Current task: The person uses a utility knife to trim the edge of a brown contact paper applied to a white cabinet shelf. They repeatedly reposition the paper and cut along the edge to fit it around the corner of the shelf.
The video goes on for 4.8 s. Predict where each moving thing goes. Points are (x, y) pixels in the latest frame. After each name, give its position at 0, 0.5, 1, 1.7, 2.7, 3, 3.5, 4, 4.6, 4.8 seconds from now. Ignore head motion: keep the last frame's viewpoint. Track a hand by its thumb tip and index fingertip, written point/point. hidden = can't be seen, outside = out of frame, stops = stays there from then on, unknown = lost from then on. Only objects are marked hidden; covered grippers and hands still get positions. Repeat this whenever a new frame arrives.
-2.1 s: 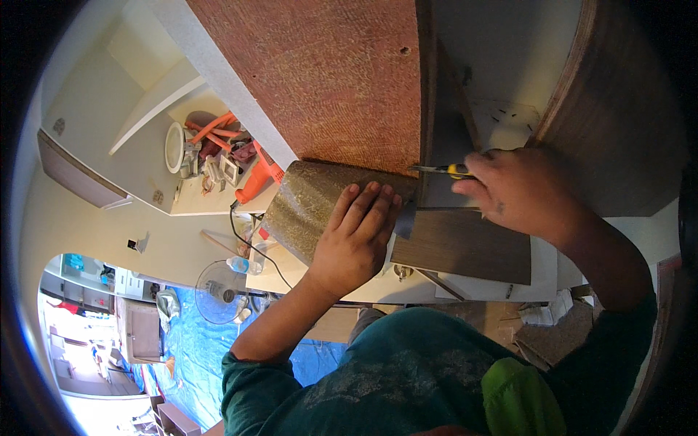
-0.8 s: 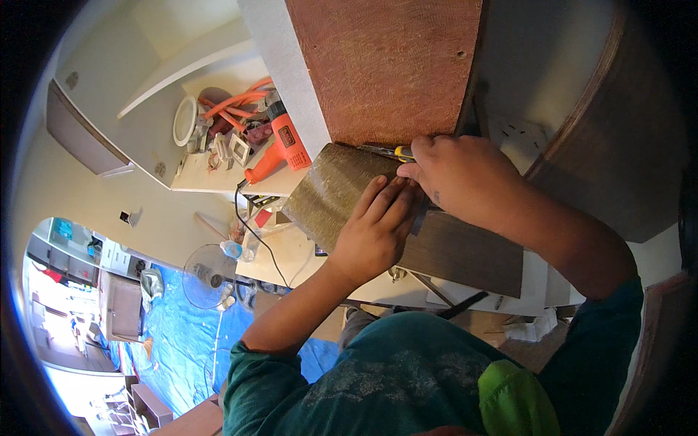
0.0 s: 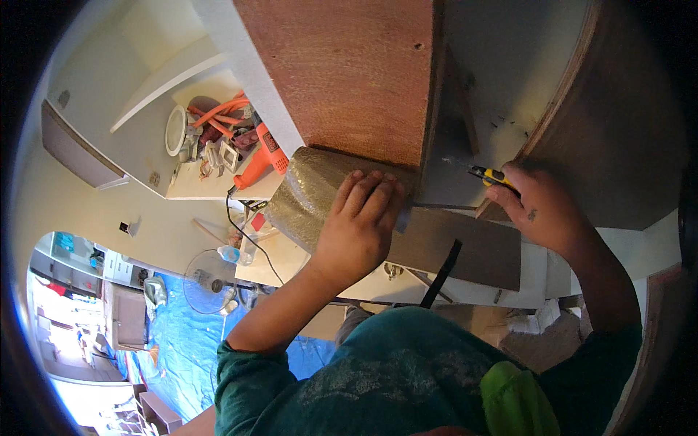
yellow and black utility knife: (492, 178) (480, 167) (450, 176) (436, 175) (441, 178) (415, 168) (445, 175) (445, 184) (441, 182) (418, 176)
left hand: (388, 222)/(399, 190) (391, 201)/(406, 173) (385, 215)/(402, 183) (378, 216)/(398, 190) (377, 218)/(400, 192) (380, 222)/(396, 191) (381, 223)/(395, 192) (377, 225)/(397, 197) (375, 225)/(391, 197) (374, 226)/(392, 197)
right hand: (491, 193)/(504, 191) (491, 188)/(486, 159) (467, 196)/(458, 168) (455, 198)/(445, 165) (464, 202)/(450, 169) (436, 196)/(428, 162) (467, 200)/(459, 171) (462, 205)/(458, 184) (457, 204)/(455, 179) (435, 201)/(434, 172)

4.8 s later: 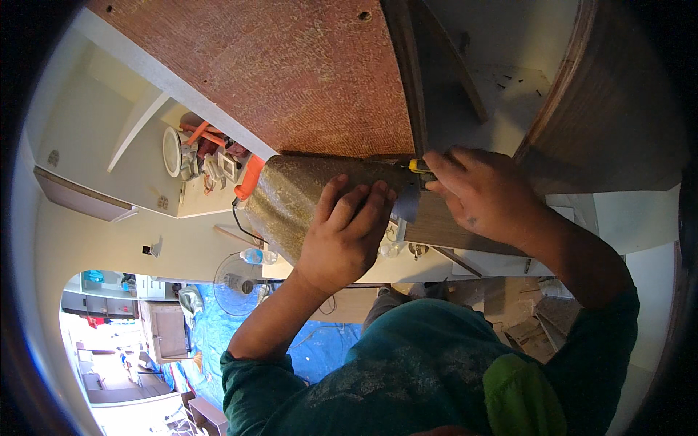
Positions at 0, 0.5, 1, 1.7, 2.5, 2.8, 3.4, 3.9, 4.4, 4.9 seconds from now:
yellow and black utility knife: (416, 166) (463, 172) (415, 167) (442, 172) (497, 205) (490, 204) (491, 211) (489, 214) (572, 138) (586, 111)
brown contact paper sheet: (305, 203) (308, 206) (308, 205) (310, 206) (297, 206) (345, 209) (350, 207) (366, 205) stops
left hand: (375, 229)/(389, 195) (370, 227)/(392, 200) (375, 233)/(388, 198) (375, 230)/(390, 198) (383, 215)/(377, 183) (268, 155)/(262, 168) (285, 152)/(295, 167) (312, 139)/(303, 163) (320, 140)/(306, 164) (317, 142)/(307, 166)
right hand: (440, 192)/(434, 158) (486, 198)/(475, 165) (443, 198)/(436, 167) (464, 195)/(456, 168) (488, 217)/(492, 216) (478, 216)/(483, 210) (470, 226)/(479, 216) (472, 212)/(477, 207) (550, 135)/(545, 136) (574, 100)/(559, 102)

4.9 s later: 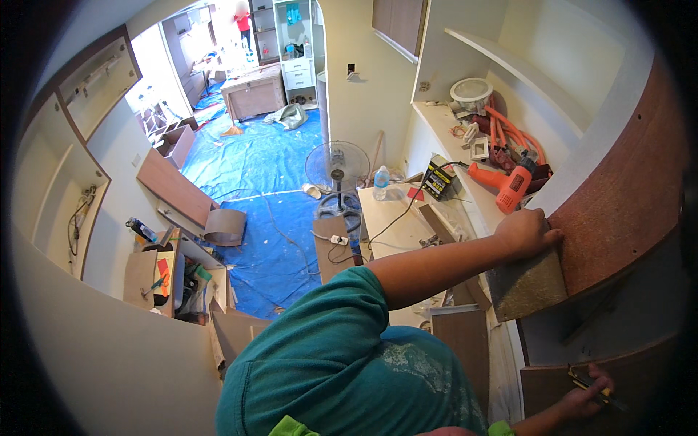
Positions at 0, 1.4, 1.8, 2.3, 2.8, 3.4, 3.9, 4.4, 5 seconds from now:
right hand: (606, 381)/(599, 376) (610, 372)/(605, 370) (619, 372)/(614, 369) (612, 376)/(610, 371) stops

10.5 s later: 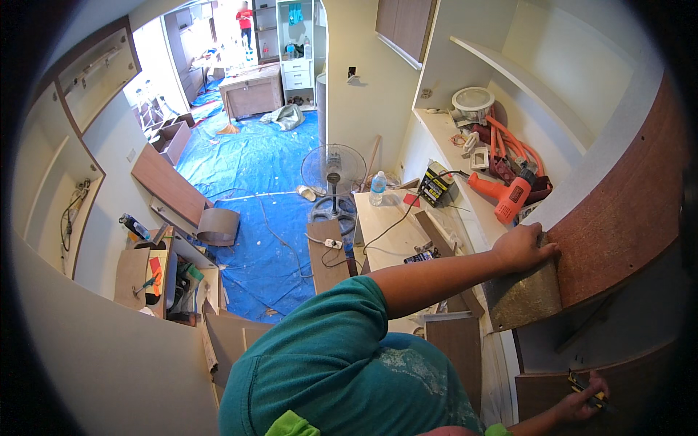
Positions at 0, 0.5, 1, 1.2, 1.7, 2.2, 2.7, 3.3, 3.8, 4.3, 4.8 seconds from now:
left hand: (555, 249)/(533, 242) (555, 249)/(533, 242) (554, 248)/(533, 242) (554, 249)/(532, 243) (555, 248)/(532, 243) (555, 248)/(533, 242) (555, 243)/(533, 243) (553, 241)/(539, 249) (554, 244)/(532, 252) (550, 245)/(531, 262) (551, 246)/(531, 264)

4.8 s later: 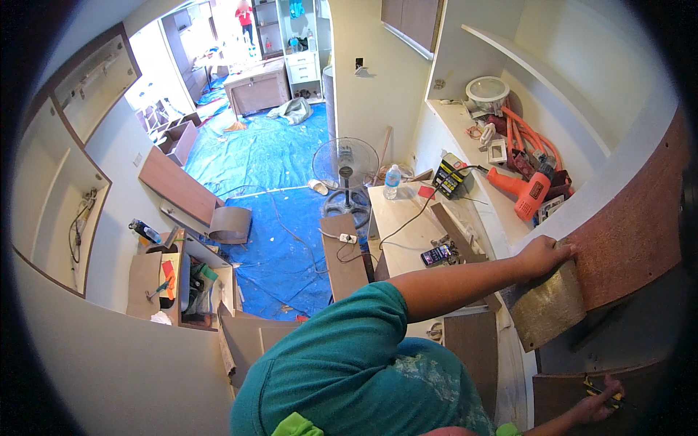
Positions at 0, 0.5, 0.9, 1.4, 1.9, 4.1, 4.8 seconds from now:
yellow and black utility knife: (612, 398) (609, 399) (609, 399) (609, 394) (611, 396) (630, 363) (624, 300)
left hand: (573, 248)/(552, 265) (573, 247)/(550, 261) (572, 247)/(550, 260) (572, 247)/(550, 264) (576, 253)/(552, 261) (575, 239)/(549, 244) (572, 251)/(559, 261)
right hand: (617, 386)/(616, 382) (616, 387)/(615, 381) (620, 386)/(611, 383) (619, 382)/(612, 383) (620, 387)/(612, 384) (639, 370)/(640, 351) (621, 323)/(631, 298)

